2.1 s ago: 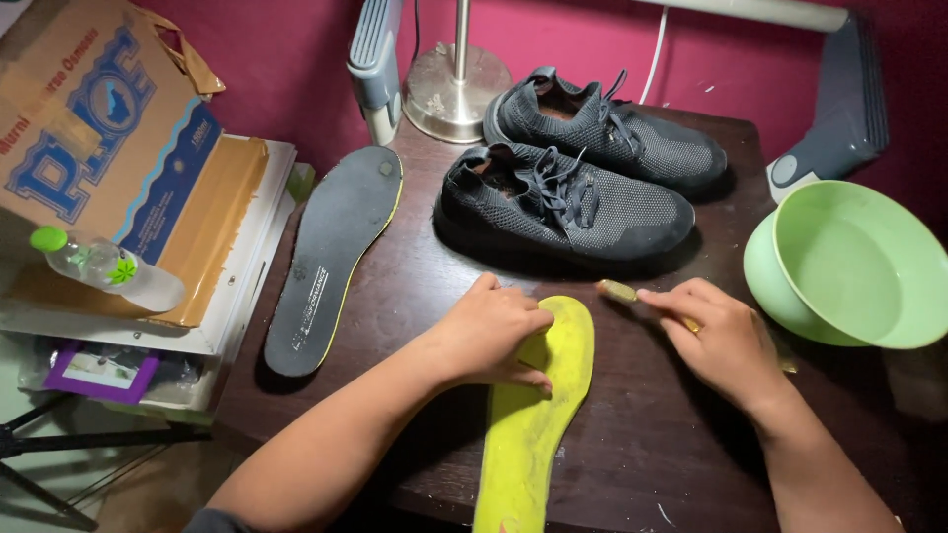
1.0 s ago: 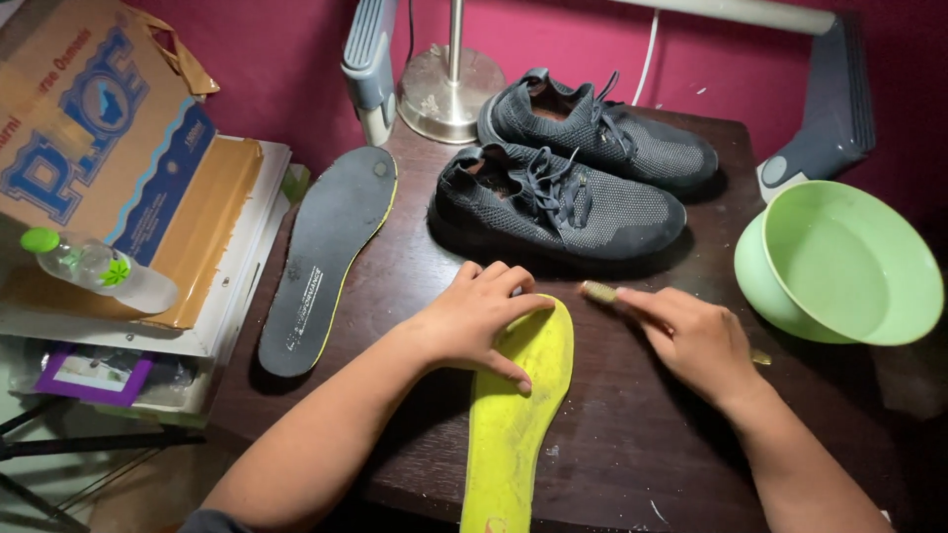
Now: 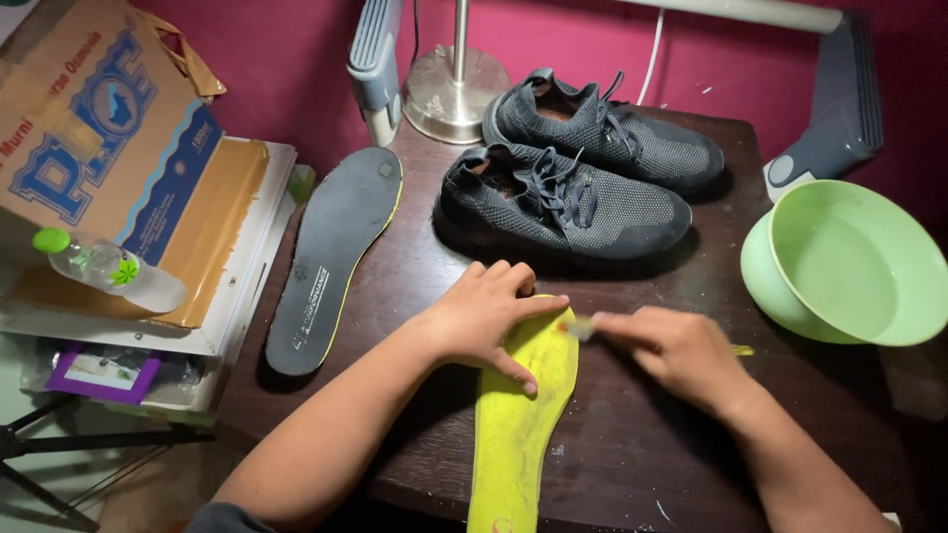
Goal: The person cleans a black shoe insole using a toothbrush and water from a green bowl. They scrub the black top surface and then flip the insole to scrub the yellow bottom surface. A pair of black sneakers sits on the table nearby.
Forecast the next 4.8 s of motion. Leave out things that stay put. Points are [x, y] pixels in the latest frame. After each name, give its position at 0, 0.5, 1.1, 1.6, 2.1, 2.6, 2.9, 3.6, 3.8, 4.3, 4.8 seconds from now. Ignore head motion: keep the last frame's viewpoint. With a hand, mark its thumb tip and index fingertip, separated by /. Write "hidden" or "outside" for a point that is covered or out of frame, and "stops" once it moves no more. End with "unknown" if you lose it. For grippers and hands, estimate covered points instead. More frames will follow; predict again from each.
yellow insole: [517, 420] [517, 420] [518, 421] [514, 416] [515, 407] [522, 408] [521, 408] [537, 409] [545, 413] stops
yellow toothbrush: [656, 339] [649, 338] [642, 339] [809, 280] [916, 310] [754, 296] [624, 383] [632, 370] [635, 351] [649, 353] [665, 341]
left hand: [535, 396]/[563, 296] [537, 298]/[515, 298] [545, 296]/[539, 297] [544, 311]/[539, 283] [538, 275]/[504, 286] [546, 317]/[564, 298] [513, 409]/[558, 302] [526, 418]/[557, 285] [533, 417]/[563, 285] stops
right hand: [635, 348]/[596, 327] [630, 342]/[604, 324] [622, 341]/[606, 325] [805, 273]/[792, 262] [877, 279]/[865, 263] [759, 300]/[731, 278] [599, 405]/[568, 386] [593, 385]/[567, 362] [584, 366]/[561, 357] [601, 347]/[569, 336] [611, 328]/[587, 306]

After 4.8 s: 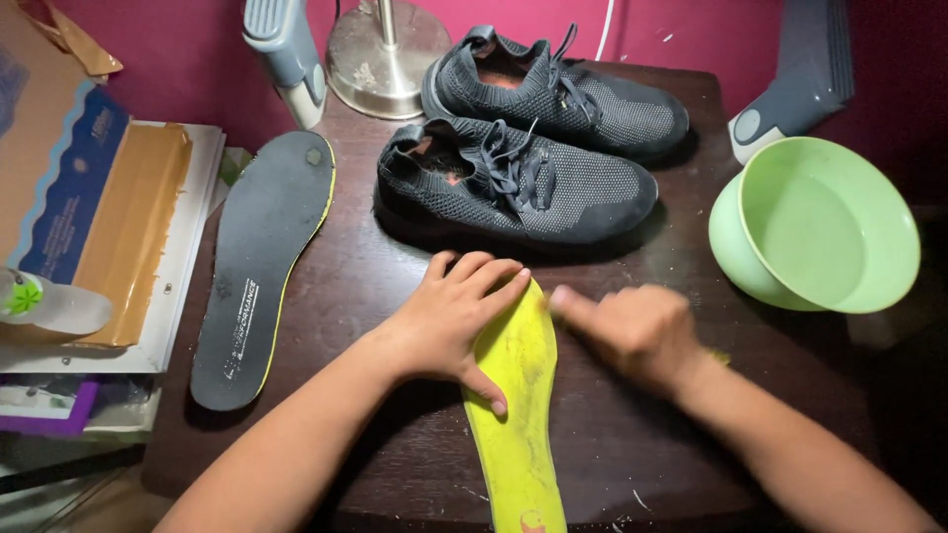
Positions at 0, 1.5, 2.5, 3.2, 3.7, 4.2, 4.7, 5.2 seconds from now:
yellow insole: [514, 413] [505, 407] [505, 413] [506, 412] [506, 415] [501, 421] stops
yellow toothbrush: [637, 330] [628, 331] [620, 306] [603, 372] [637, 315] [620, 350] [595, 386] [610, 362]
left hand: [505, 420]/[526, 277] [494, 417]/[520, 272] [495, 420]/[521, 272] [496, 419]/[516, 267] [496, 424]/[510, 267] [487, 431]/[523, 273] [485, 429]/[520, 275] [496, 431]/[519, 275]
right hand: [579, 319]/[551, 297] [561, 329]/[569, 319] [562, 291]/[539, 270] [547, 378]/[516, 366] [576, 299]/[551, 278] [565, 345]/[534, 332] [543, 390]/[508, 390] [551, 364]/[521, 354]

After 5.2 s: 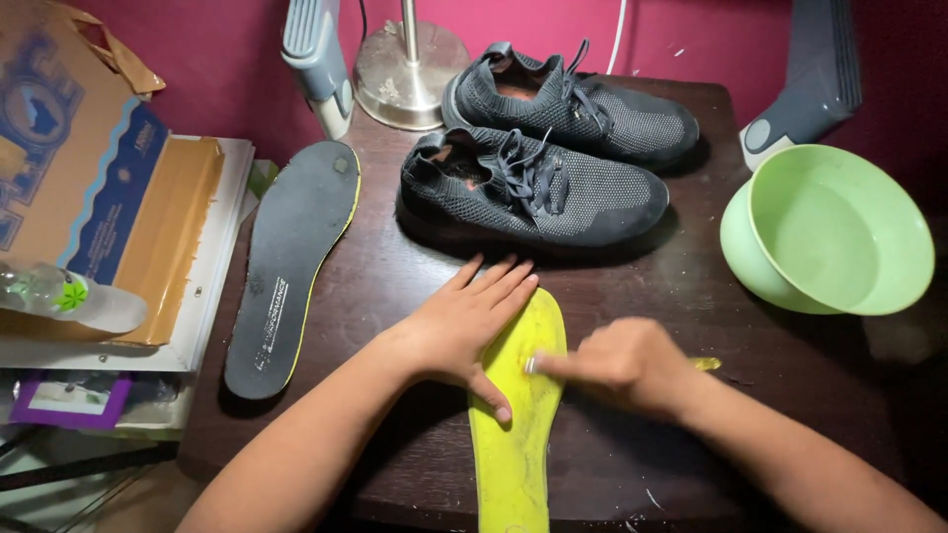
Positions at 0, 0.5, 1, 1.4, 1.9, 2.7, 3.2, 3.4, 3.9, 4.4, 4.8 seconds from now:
yellow toothbrush: [622, 364] [641, 330] [650, 321] [654, 329] [649, 326] [645, 313] [638, 316] [621, 381] [618, 378] [626, 358] [631, 374]
right hand: [565, 366]/[536, 355] [584, 321]/[557, 301] [592, 304]/[574, 285] [598, 310]/[573, 293] [589, 309]/[568, 282] [589, 300]/[571, 282] [582, 300]/[563, 281] [564, 385]/[536, 374] [562, 384]/[532, 378] [570, 361]/[546, 349] [571, 380]/[542, 371]

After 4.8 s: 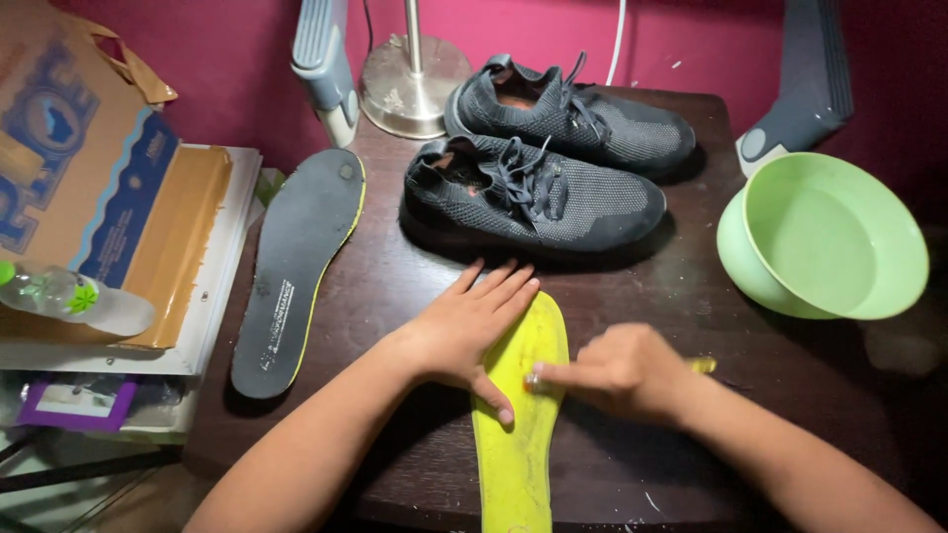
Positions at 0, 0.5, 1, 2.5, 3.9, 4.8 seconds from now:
yellow insole: [517, 422] [515, 420] [515, 420] [517, 420] [548, 397] [573, 358]
yellow toothbrush: [621, 373] [617, 356] [635, 316] [645, 324] [672, 312] [621, 378]
left hand: [513, 431]/[533, 283] [513, 427]/[531, 281] [512, 431]/[531, 282] [513, 430]/[533, 284] [516, 389]/[492, 378] [540, 407]/[493, 369]
right hand: [563, 380]/[535, 371] [561, 356]/[534, 344] [576, 295]/[565, 283] [585, 303]/[571, 287] [665, 271]/[646, 243] [580, 376]/[555, 352]

